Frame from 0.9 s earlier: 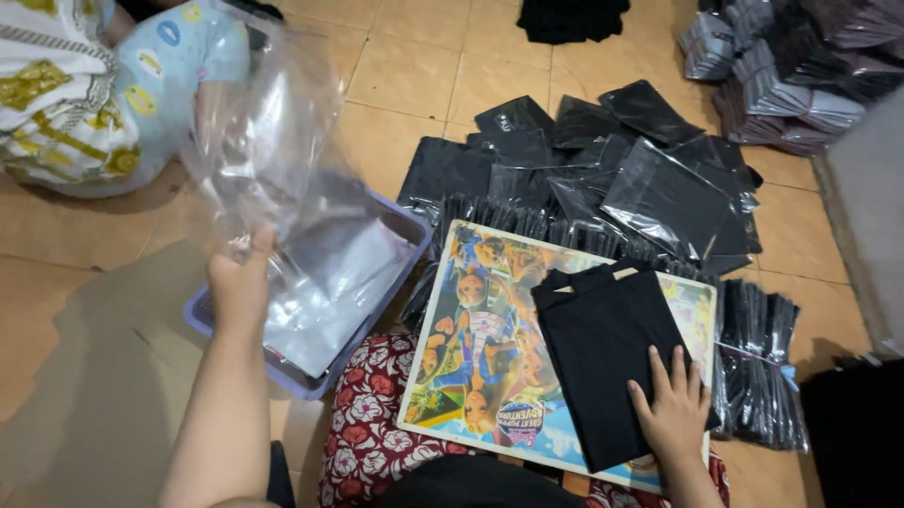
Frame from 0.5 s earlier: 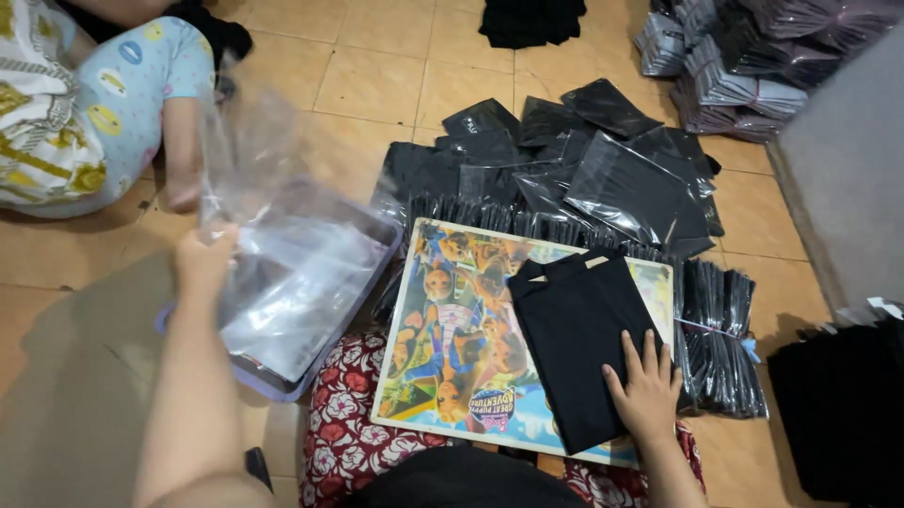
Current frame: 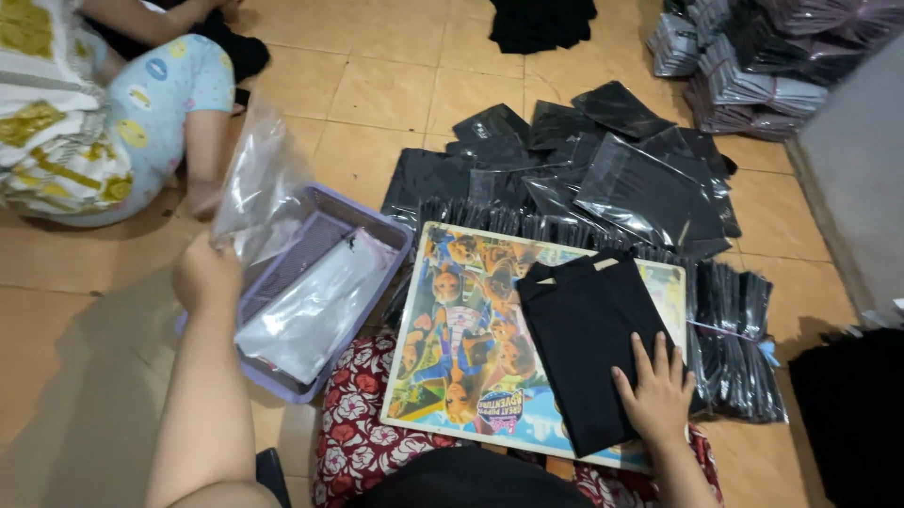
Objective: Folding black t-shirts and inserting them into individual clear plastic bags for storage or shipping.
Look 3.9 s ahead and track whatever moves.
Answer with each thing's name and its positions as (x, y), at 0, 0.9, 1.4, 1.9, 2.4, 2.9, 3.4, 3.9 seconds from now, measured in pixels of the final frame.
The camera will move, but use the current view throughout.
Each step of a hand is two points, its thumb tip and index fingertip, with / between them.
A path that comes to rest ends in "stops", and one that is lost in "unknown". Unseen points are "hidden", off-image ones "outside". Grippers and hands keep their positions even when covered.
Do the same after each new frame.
clear plastic bag: (263, 183) (483, 338) (484, 327) (500, 302) stops
stack of clear plastic bags: (319, 306) (319, 306) (319, 306) (306, 300) (318, 296) (320, 297) (322, 297) (313, 281)
left hand: (224, 243)/(224, 239) (518, 281)/(549, 249) (480, 347)/(485, 304) (334, 292)/(336, 268) (304, 323)/(280, 281) (300, 312)/(282, 278) (279, 295)/(269, 275) (301, 300)/(318, 279)
right hand: (616, 371)/(636, 336) (628, 372)/(653, 344) (585, 354)/(585, 313) (478, 347)/(483, 309) (476, 342)/(482, 303) stops

